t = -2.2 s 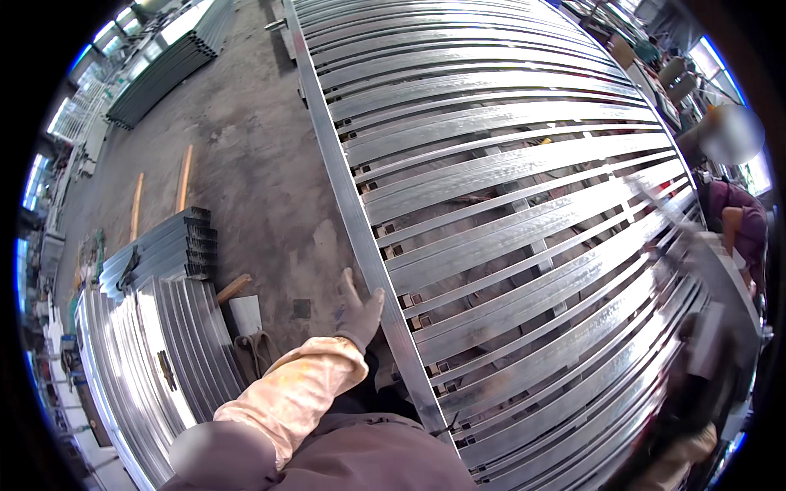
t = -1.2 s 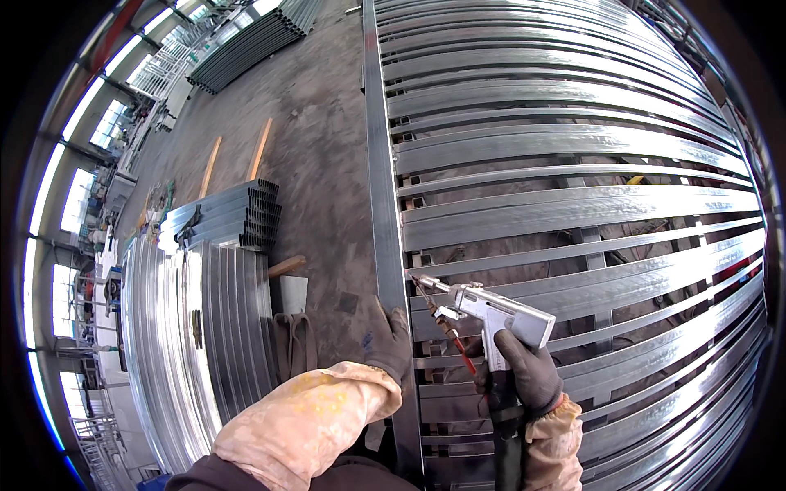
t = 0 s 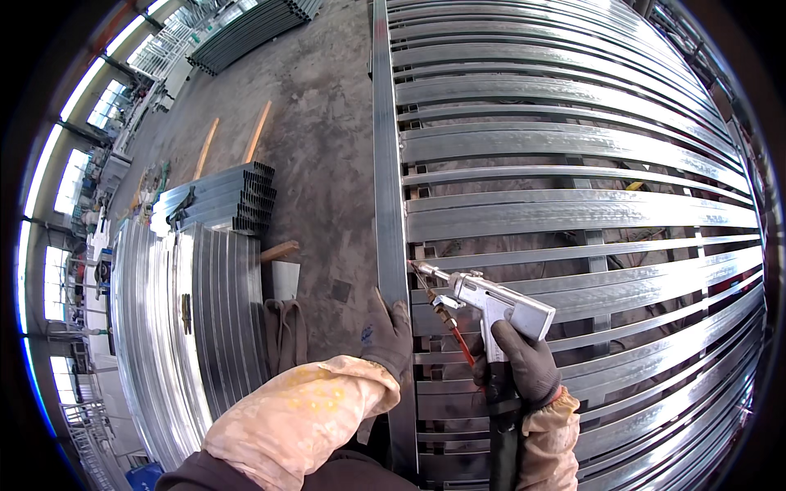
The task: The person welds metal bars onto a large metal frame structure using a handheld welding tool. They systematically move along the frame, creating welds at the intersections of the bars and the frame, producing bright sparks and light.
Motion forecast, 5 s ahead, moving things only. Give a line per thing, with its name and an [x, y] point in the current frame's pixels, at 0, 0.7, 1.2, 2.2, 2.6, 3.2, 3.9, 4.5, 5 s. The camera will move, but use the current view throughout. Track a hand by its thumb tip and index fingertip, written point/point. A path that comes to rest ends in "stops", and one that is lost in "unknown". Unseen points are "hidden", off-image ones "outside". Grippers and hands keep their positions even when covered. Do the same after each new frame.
silver handheld laser welding gun: [499, 309] [498, 311] [499, 315] [500, 318] [500, 317] [499, 317] [501, 319] [496, 320] [516, 313]
right hand: [496, 325]/[483, 327] [495, 329]/[483, 328] [496, 333]/[483, 332] [498, 338]/[483, 333] [497, 337]/[484, 335] [495, 339]/[484, 331] [497, 342]/[486, 329] [488, 342]/[479, 329] [510, 336]/[499, 319]

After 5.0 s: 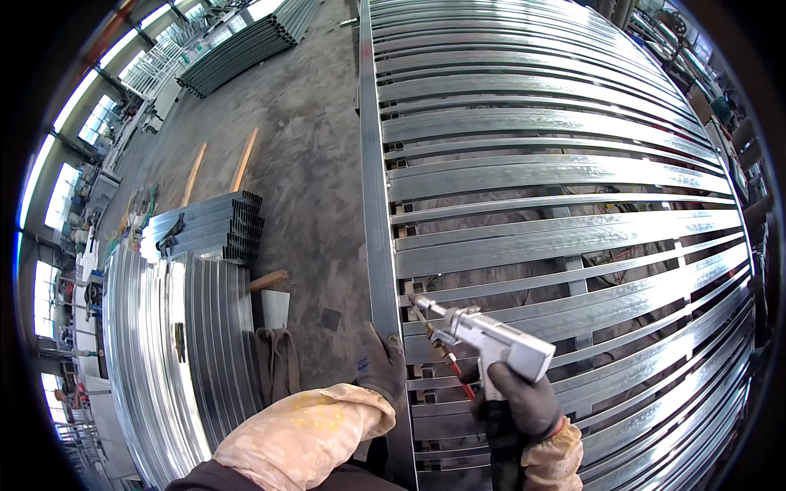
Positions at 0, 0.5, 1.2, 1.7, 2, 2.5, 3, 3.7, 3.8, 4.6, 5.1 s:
silver handheld laser welding gun: [496, 344] [481, 286] [472, 281] [471, 282] [471, 284] [474, 286] [499, 283] [484, 300] [489, 307] [469, 301] [467, 300]
left hand: [393, 337]/[366, 319] [392, 339]/[362, 320] [390, 341]/[363, 319] [389, 342]/[365, 321] [389, 341]/[365, 322] [393, 339]/[365, 321] [402, 336]/[373, 318] [395, 340]/[372, 319] [396, 344]/[375, 320] [428, 358]/[428, 317] [429, 357]/[427, 314]
right hand: [491, 365]/[481, 349] [483, 299]/[467, 313] [472, 291]/[459, 308] [471, 294]/[459, 306] [471, 297]/[460, 305] [474, 299]/[461, 310] [500, 301]/[488, 304] [488, 324]/[478, 326] [487, 331]/[477, 329] [464, 327]/[458, 312] [460, 326]/[450, 316]

